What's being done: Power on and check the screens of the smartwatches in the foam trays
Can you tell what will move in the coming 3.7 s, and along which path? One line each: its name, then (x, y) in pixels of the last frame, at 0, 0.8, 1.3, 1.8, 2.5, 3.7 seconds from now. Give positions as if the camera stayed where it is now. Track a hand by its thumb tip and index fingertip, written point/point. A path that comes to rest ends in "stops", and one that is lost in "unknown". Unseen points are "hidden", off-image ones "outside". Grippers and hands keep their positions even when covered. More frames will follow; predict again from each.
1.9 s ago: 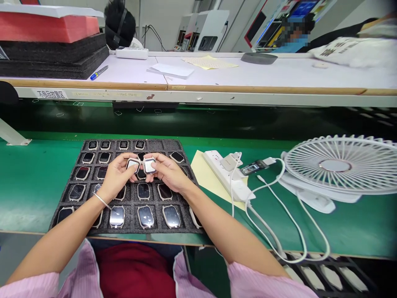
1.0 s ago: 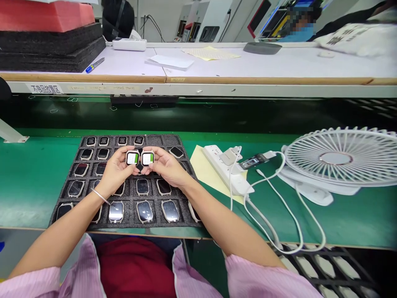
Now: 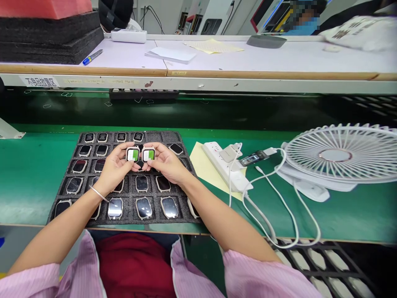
square smartwatch body: (133, 155) (134, 155) (136, 156) (136, 163) (137, 157) (151, 135)
square smartwatch body: (148, 155) (150, 155) (152, 155) (153, 158) (154, 155) (178, 127)
left hand: (138, 162)/(134, 144) (137, 163)/(135, 146) (139, 165)/(136, 146) (138, 155)/(136, 155) (138, 165)/(137, 147) (154, 146)/(151, 132)
right hand: (145, 162)/(145, 147) (145, 162)/(145, 148) (145, 162)/(147, 148) (148, 153)/(148, 152) (158, 141)/(149, 148) (171, 136)/(172, 124)

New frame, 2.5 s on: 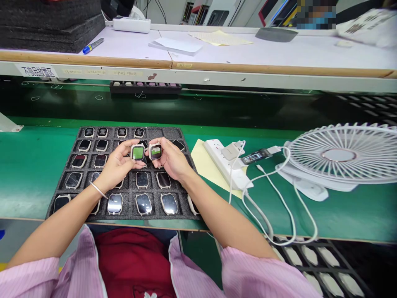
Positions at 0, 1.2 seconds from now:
square smartwatch body: (138, 152) (152, 131)
square smartwatch body: (155, 151) (180, 123)
left hand: (139, 161)/(137, 142) (155, 142)/(152, 128)
right hand: (160, 137)/(150, 144) (173, 132)/(174, 120)

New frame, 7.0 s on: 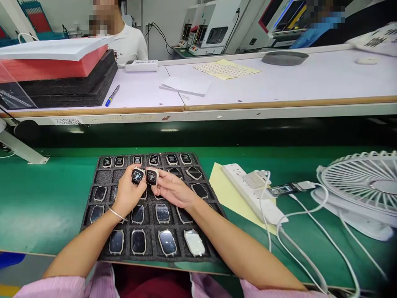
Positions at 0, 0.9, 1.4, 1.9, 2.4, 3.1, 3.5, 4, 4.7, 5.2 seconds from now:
square smartwatch body: (137, 176) (136, 176) (137, 176) (137, 176) (137, 176) (136, 176) (138, 173) (144, 175) stops
square smartwatch body: (151, 177) (151, 178) (151, 179) (151, 179) (151, 179) (151, 179) (157, 170) (161, 172) stops
left hand: (144, 177)/(141, 167) (144, 176)/(141, 166) (144, 177)/(141, 166) (145, 177)/(141, 166) (145, 177)/(141, 165) (145, 177)/(141, 165) (140, 168)/(138, 161) (146, 173)/(144, 165) (148, 180)/(145, 168) (149, 179)/(145, 168)
right hand: (157, 179)/(146, 169) (157, 183)/(146, 170) (157, 182)/(148, 171) (157, 183)/(147, 170) (157, 182)/(147, 170) (157, 183)/(147, 171) (160, 167)/(153, 163) (160, 172)/(157, 165) (157, 176)/(156, 167) (157, 181)/(156, 166)

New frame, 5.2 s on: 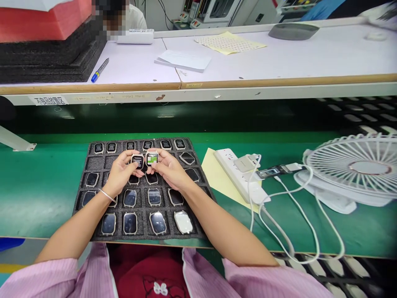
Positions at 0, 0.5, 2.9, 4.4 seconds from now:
square smartwatch body: (137, 161) (139, 164) (117, 156) (141, 155)
left hand: (140, 164)/(138, 153) (138, 159)/(139, 156) (145, 188)/(121, 125) (146, 164)/(141, 142)
right hand: (150, 165)/(148, 151) (152, 156)/(150, 154) unknown

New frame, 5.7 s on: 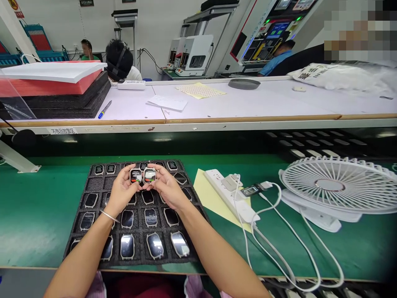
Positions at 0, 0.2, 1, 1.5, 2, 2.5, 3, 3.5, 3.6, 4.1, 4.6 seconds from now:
square smartwatch body: (135, 175) (135, 176) (138, 176) (139, 178) (136, 177) (134, 173) (135, 175) (131, 124) (128, 106) (116, 36) (120, 35)
square smartwatch body: (150, 175) (149, 175) (151, 175) (152, 177) (150, 175) (150, 173) (151, 173) (153, 122) (154, 103) (161, 27) (166, 24)
left hand: (141, 183)/(135, 166) (141, 183)/(135, 166) (139, 181)/(138, 166) (139, 181)/(138, 169) (135, 181)/(136, 167) (139, 183)/(134, 161) (142, 183)/(135, 163) (140, 139)/(131, 107) (138, 122)/(128, 83) (136, 64)/outside (134, 64)/outside
right hand: (150, 183)/(148, 166) (150, 184)/(148, 167) (150, 183)/(149, 167) (148, 181)/(150, 170) (149, 179)/(149, 168) (151, 183)/(149, 164) (151, 183)/(149, 164) (159, 112)/(152, 111) (160, 87)/(153, 88) outside outside

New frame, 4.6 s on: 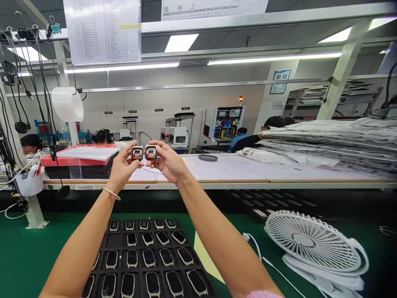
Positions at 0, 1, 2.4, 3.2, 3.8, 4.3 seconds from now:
square smartwatch body: (137, 153) (138, 222) (138, 235) (138, 239) (104, 229) (100, 241)
square smartwatch body: (151, 152) (151, 222) (151, 235) (153, 238) (136, 240) (111, 240)
left hand: (141, 161)/(138, 141) (143, 230)/(140, 211) (141, 236)/(139, 226) (138, 234)/(138, 229) (108, 235)/(107, 220) (101, 246)/(102, 229)
right hand: (153, 145)/(150, 144) (151, 230)/(149, 214) (152, 242)/(149, 227) (150, 232)/(149, 230) (136, 249)/(133, 230) (109, 247)/(110, 233)

